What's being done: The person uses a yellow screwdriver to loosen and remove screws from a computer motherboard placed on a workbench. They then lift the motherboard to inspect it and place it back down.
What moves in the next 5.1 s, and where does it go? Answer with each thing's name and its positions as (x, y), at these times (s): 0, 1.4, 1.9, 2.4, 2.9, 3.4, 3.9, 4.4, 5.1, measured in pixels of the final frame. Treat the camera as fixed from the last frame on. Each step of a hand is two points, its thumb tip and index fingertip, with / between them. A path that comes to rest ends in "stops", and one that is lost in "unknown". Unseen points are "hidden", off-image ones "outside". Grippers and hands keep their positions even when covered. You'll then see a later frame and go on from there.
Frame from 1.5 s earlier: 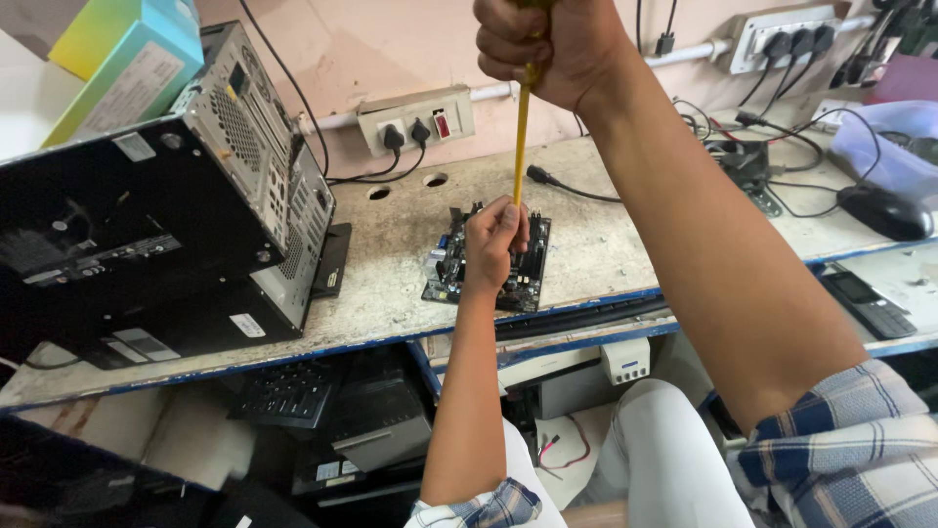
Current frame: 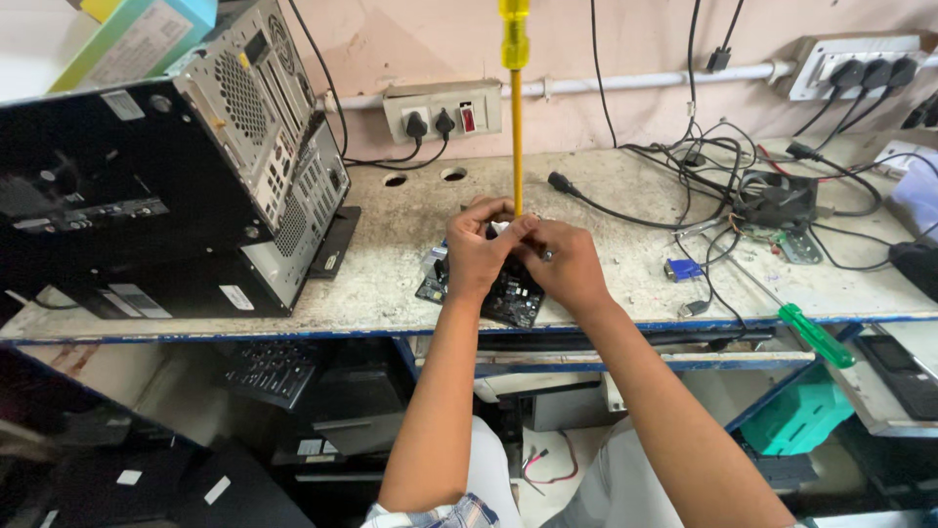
yellow screwdriver: (517, 117) (484, 126) (498, 124) (518, 120) (520, 119) (528, 115) (519, 121) (516, 114) (514, 116)
black motherboard: (484, 279) (484, 279) (485, 276) (496, 276) stops
left hand: (531, 217)/(524, 209) (516, 203)/(521, 204) (513, 193)/(529, 178) (528, 180)/(533, 165) (535, 179)/(537, 165) (543, 182)/(541, 169) (543, 178)/(537, 173) (527, 181)/(523, 166) (535, 179)/(529, 169)
right hand: (516, 248)/(521, 237) (512, 251)/(518, 234) (517, 250)/(515, 237) (513, 249)/(514, 239) (511, 251)/(514, 240) (513, 250)/(517, 242) (512, 256)/(515, 243) (512, 257)/(515, 241) (506, 268)/(516, 242)

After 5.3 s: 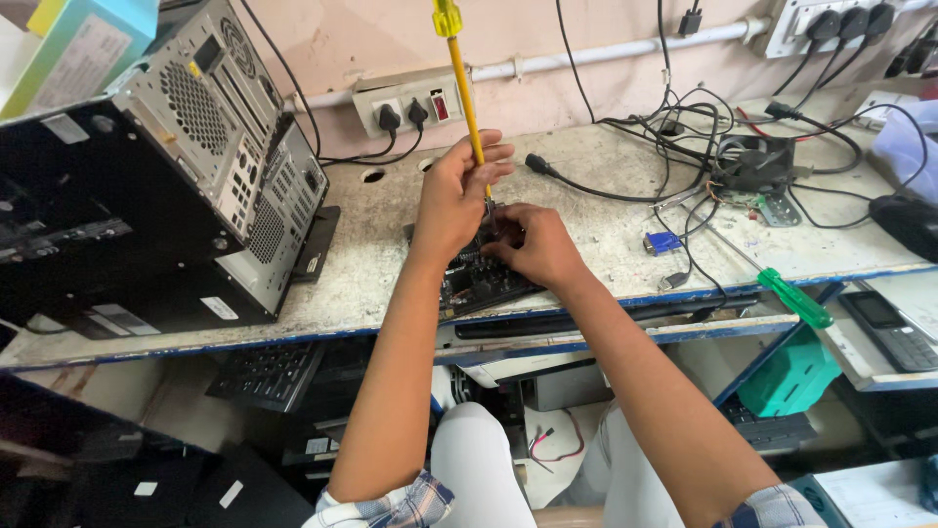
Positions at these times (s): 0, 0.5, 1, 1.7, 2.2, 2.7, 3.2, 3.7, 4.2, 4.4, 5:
yellow screwdriver: (465, 94) (478, 101) (476, 100) (466, 90) (455, 103) (440, 86) (507, 93) (503, 108) (484, 118) (477, 117) (475, 111)
left hand: (494, 164)/(499, 138) (513, 176)/(498, 165) (501, 163)/(495, 155) (501, 171)/(491, 162) (491, 177)/(497, 141) (475, 162)/(480, 134) (513, 164)/(507, 149) (512, 173)/(501, 160) (507, 165)/(497, 155) (497, 165)/(499, 144) (506, 171)/(496, 162)

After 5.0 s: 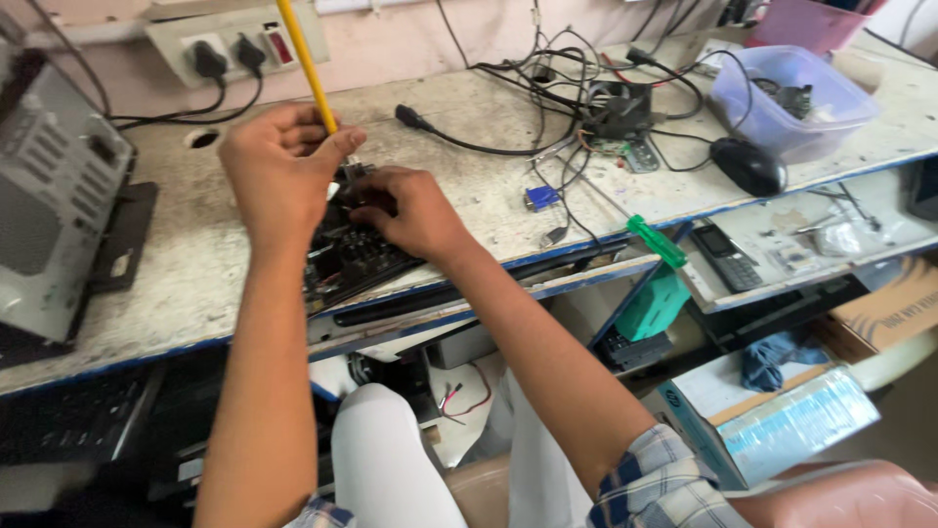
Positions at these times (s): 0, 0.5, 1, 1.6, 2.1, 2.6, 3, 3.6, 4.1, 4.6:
yellow screwdriver: (302, 51) (259, 61) (287, 30) (293, 27) (320, 25) (290, 23) (312, 21) (304, 16) (282, 32) (311, 11)
left hand: (356, 130)/(343, 120) (318, 123)/(302, 74) (342, 112)/(335, 110) (333, 109)/(332, 103) (349, 111)/(341, 98) (329, 106)/(332, 86) (343, 106)/(339, 89) (346, 117)/(331, 111) (333, 118)/(325, 73) (347, 107)/(339, 98)

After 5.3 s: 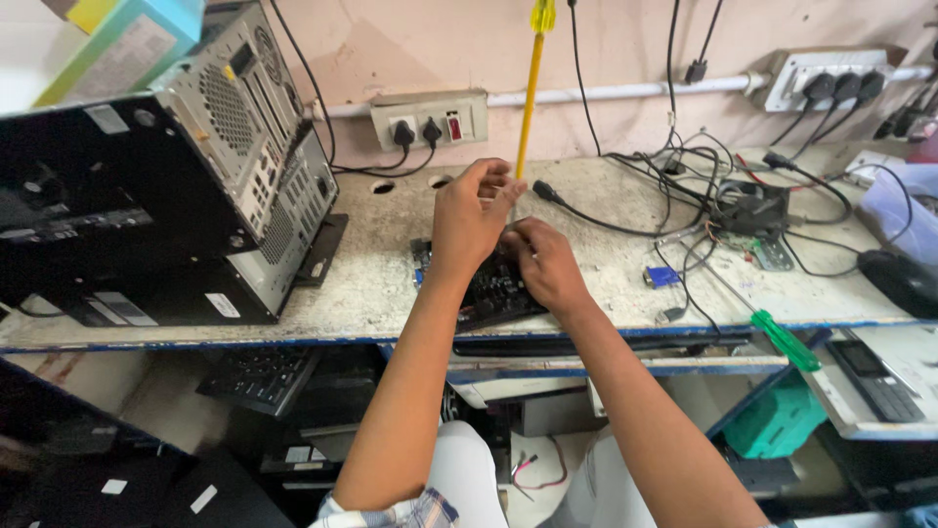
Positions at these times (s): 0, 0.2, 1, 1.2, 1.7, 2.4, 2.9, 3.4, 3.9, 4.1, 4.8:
yellow screwdriver: (531, 97) (536, 87) (535, 164) (543, 158) (509, 226) (497, 242) stops
black motherboard: (481, 279) (481, 279) (482, 281) (478, 282) (458, 276) (484, 290) (484, 290) (484, 290) (490, 294) (491, 293) (487, 301)
CPU cooler fan with white label: hidden (470, 250) (471, 251) (470, 252) (447, 244) (470, 256) (467, 255) (475, 252) (488, 239) (482, 229) (494, 231)
left hand: (522, 187)/(505, 169) (496, 225)/(456, 175) (452, 250)/(428, 219) (451, 252)/(432, 224) (424, 250)/(416, 226) (435, 248)/(430, 236) (433, 246)/(429, 237) (432, 242)/(436, 230) (444, 250)/(445, 238) (441, 239)/(442, 230) (434, 241)/(433, 236)
right hand: (514, 238)/(511, 235) (536, 220)/(536, 222) (604, 206)/(590, 222) (635, 204)/(623, 215) (616, 199)/(624, 195) (499, 271)/(509, 253) (504, 259)/(508, 248) (519, 246)/(517, 243) (533, 228)/(526, 225) (517, 246)/(523, 205) (500, 248)/(515, 213)

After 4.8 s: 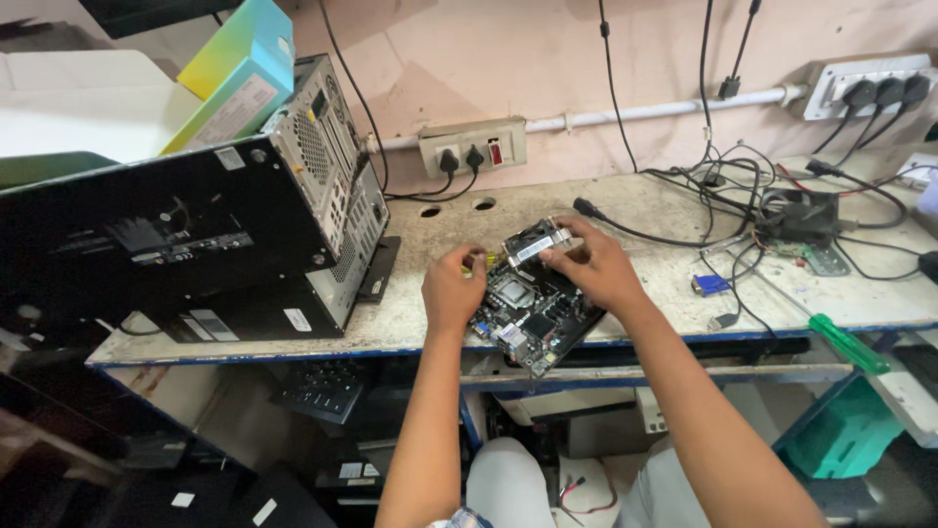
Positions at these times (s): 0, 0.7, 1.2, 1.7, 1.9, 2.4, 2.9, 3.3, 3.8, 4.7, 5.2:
yellow screwdriver: (536, 254) (518, 247) (507, 233) (513, 220) stops
black motherboard: (533, 308) (525, 301) (520, 303) (533, 305) (531, 307) (529, 308) (530, 308) (533, 305) (535, 307) (531, 307) (516, 296)
CPU cooler fan with white label: (538, 242) (547, 236) (546, 238) (537, 244) (535, 247) (538, 247) (536, 244) (536, 243) (537, 242) (545, 231) (588, 226)
left hand: (482, 253)/(479, 249) (450, 262)/(452, 240) (453, 246)/(434, 233) (491, 256)/(486, 250) (493, 255)/(485, 253) (491, 256)/(485, 254) (487, 255)/(485, 248) (489, 253)/(487, 247) (498, 252)/(487, 251) (495, 240)/(476, 230) (453, 224)/(455, 226)
right hand: (544, 258)/(557, 226) (556, 240)/(565, 228) (554, 240)/(563, 232) (555, 250)/(563, 229) (557, 246)/(559, 230) (554, 245)/(557, 234) (554, 243)/(557, 236) (558, 242)/(560, 236) (561, 241)/(565, 234) (578, 230)/(576, 221) (582, 242)/(608, 217)

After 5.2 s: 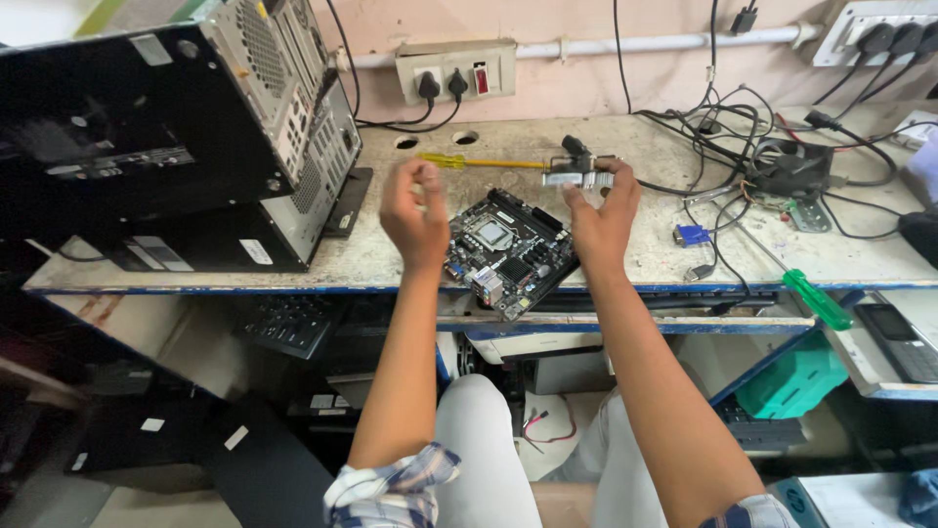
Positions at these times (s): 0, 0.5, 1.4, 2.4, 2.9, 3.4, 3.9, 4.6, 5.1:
black motherboard: (506, 254) (506, 254) (488, 249) (493, 249) (508, 246) (524, 249) (516, 252) (506, 245) (508, 246)
CPU cooler fan with white label: (576, 176) (567, 183) (595, 180) stops
left hand: (430, 164)/(432, 167) (342, 407)/(384, 317) unknown
right hand: (569, 193)/(600, 167) (560, 200)/(569, 178) (520, 224)/(524, 213) (525, 219)/(525, 211) (543, 206)/(548, 202) (541, 218)/(538, 212) (543, 233)/(541, 224) (533, 237)/(534, 220) (546, 198)/(564, 214)

